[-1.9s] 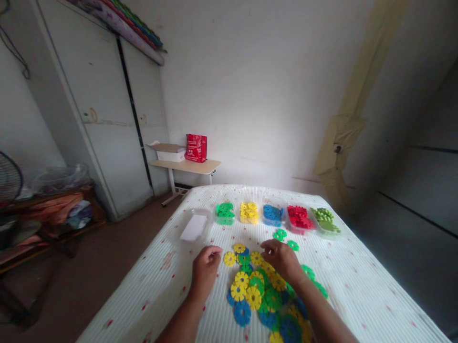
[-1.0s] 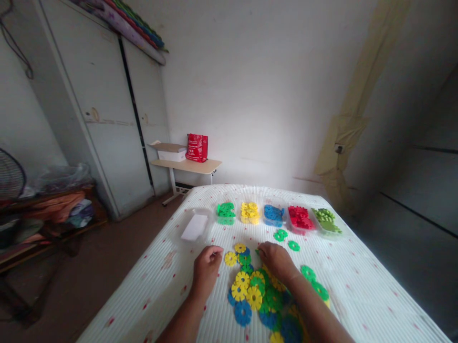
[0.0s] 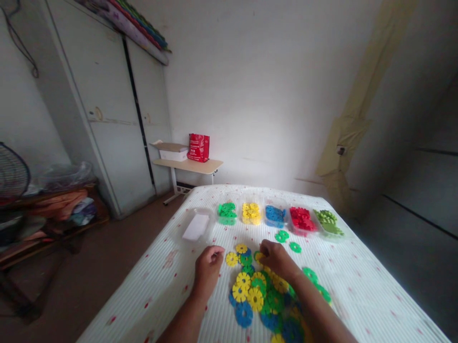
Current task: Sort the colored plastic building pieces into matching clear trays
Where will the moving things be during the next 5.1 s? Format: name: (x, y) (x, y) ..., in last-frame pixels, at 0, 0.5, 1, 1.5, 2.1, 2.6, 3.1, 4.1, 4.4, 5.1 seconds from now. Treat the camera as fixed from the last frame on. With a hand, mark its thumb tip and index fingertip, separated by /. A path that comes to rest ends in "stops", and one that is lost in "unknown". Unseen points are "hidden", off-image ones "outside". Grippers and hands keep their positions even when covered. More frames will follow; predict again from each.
yellow flower disc: (258, 257) (243, 248) (244, 231) hidden hidden hidden hidden hidden hidden hidden
yellow flower disc: (241, 249) (238, 247) (243, 231) hidden hidden hidden hidden hidden hidden hidden
green flower disc: hidden (259, 256) (259, 256) (259, 256) (259, 256) (262, 256) (259, 244) (254, 222) (237, 209) hidden
green flower disc: (295, 247) (295, 247) (295, 247) (295, 247) (295, 247) (295, 247) (296, 247) (255, 223) (236, 210) hidden
left hand: (223, 253)/(224, 252) (222, 253)/(224, 252) (221, 253)/(224, 252) (221, 253)/(224, 252) (226, 254)/(231, 252) (258, 254)/(260, 251) (288, 244)/(291, 242) (254, 221)/(255, 220) (237, 211)/(237, 206) (224, 248)/(225, 248)
right hand: (265, 257)/(262, 255) (243, 252)/(241, 245) (247, 233)/(246, 231) (276, 220)/(274, 219) (316, 256)/(313, 256) (325, 256)/(320, 255) (329, 255)/(325, 253) (324, 255)/(319, 254) (325, 256)/(320, 255) (302, 282)/(300, 276)

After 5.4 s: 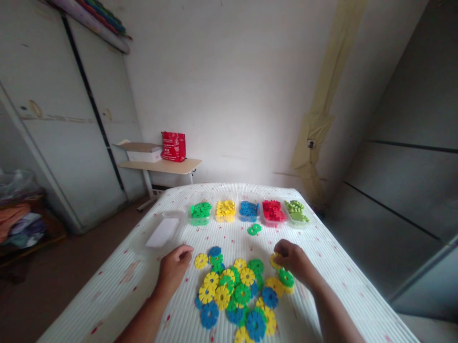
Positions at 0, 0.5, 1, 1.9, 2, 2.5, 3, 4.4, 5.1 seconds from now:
yellow flower disc: (275, 259) hidden hidden (272, 277) (271, 272) (236, 216) hidden hidden hidden
yellow flower disc: (272, 285) (272, 285) (273, 283) (272, 279) (271, 274) (236, 217) hidden hidden hidden
blue flower disc: (215, 252) (215, 252) (215, 252) (215, 252) (215, 252) (215, 252) (215, 252) (204, 248) (206, 253)
left hand: (191, 252)/(193, 252) (191, 253)/(193, 253) (190, 253)/(193, 253) (191, 253)/(193, 253) (191, 253)/(193, 253) (190, 253)/(193, 253) (191, 255)/(197, 253) (205, 249)/(205, 252) (200, 254)/(208, 245)
right hand: (279, 263)/(275, 260) (284, 294)/(272, 281) (282, 292)/(272, 281) (278, 281)/(279, 277) (276, 278)/(278, 273) (243, 223)/(242, 221) (262, 232)/(261, 229) (289, 246)/(287, 248) (254, 245)/(253, 248)

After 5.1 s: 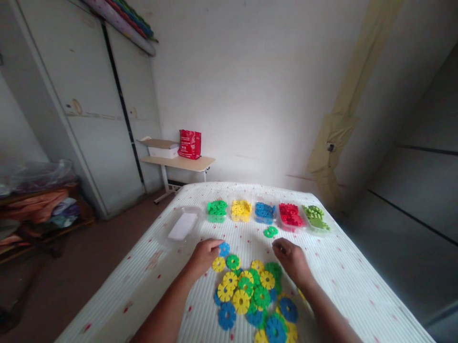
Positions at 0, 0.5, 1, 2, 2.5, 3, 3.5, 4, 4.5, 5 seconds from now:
blue flower disc: (224, 250) (243, 246) (259, 243) (250, 246) (244, 250) hidden hidden hidden hidden hidden
blue flower disc: hidden hidden hidden (234, 248) (244, 251) hidden hidden hidden hidden hidden
green flower disc: hidden hidden hidden hidden hidden (250, 272) (250, 272) (253, 272) (263, 296) (264, 294)
left hand: (218, 250)/(226, 243) (230, 253)/(231, 251) (226, 269)/(234, 259) (230, 250)/(235, 242) (231, 251)/(237, 237) (217, 250)/(224, 247) (227, 254)/(234, 252) (253, 275)/(254, 268) (257, 295)/(269, 291) (259, 302)/(267, 293)
right hand: (274, 247)/(272, 250) (244, 242)/(245, 242) (262, 240)/(266, 240) (252, 244)/(250, 239) (249, 250)/(250, 249) (281, 220)/(282, 215) (320, 252)/(318, 251) (316, 253)/(312, 251) stops

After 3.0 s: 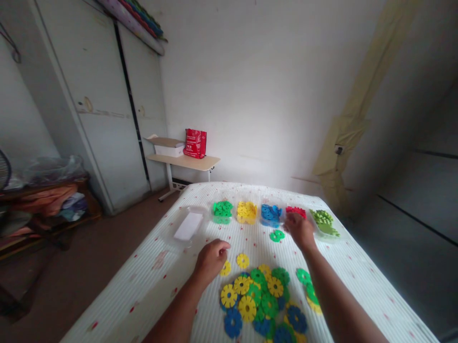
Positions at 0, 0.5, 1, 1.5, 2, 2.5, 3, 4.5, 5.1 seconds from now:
green flower disc: (257, 276) (257, 276) (260, 277) (271, 303) (272, 300) (272, 301) (228, 207) hidden hidden
green flower disc: hidden hidden hidden hidden hidden hidden hidden (297, 267) (280, 267)
left hand: (223, 253)/(230, 249) (234, 257)/(241, 256) (261, 280)/(261, 272) (265, 302)/(278, 298) (267, 309)/(275, 300) (265, 306)/(270, 302) (231, 208)/(228, 205) (217, 252)/(220, 252) (217, 253)/(219, 252)
right hand: (289, 224)/(290, 219) (330, 259)/(328, 258) (326, 260)/(321, 258) (326, 260)/(321, 258) (326, 261)/(320, 258) (325, 261)/(320, 258) (324, 261)/(320, 259) (290, 270)/(285, 261) (290, 275)/(281, 259)

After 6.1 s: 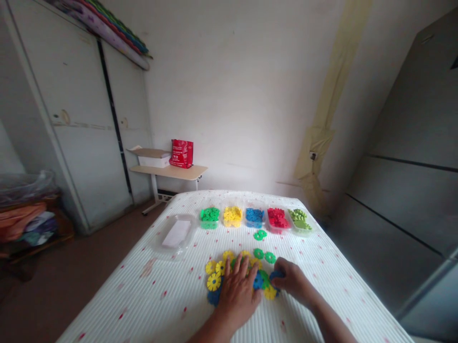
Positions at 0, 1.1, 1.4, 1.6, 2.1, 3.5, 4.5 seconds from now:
green flower disc: hidden hidden hidden hidden hidden (235, 262) (237, 253)
left hand: (262, 294)/(260, 264) (213, 262)/(213, 257) (218, 267)/(218, 263) (210, 258)/(211, 260) (206, 273)/(210, 271) (219, 258)/(223, 255) (234, 254)/(237, 253)
right hand: (277, 282)/(278, 277) (294, 252)/(292, 252) (292, 254)/(288, 254) stops

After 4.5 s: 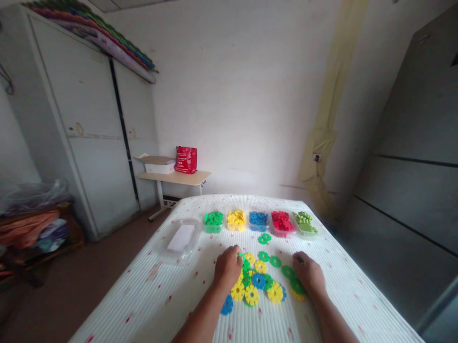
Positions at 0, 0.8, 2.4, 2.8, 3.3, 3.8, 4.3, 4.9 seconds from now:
yellow flower disc: (260, 267) (260, 267) (260, 267) (260, 267) (259, 266) (249, 259) (251, 258) (242, 230)
yellow flower disc: (250, 258) (250, 258) (250, 258) (250, 258) (250, 258) (248, 261) (251, 261) (242, 231)
left hand: (238, 258)/(241, 258) (241, 269)/(245, 266) (211, 248)/(213, 246) (205, 256)/(207, 255) stops
right hand: (297, 261)/(292, 259) (297, 260)/(293, 260) (297, 260)/(293, 260) (291, 260)/(287, 259) (262, 269)/(259, 261) (252, 260)/(248, 253) (256, 261)/(252, 263) (246, 235)/(242, 232)

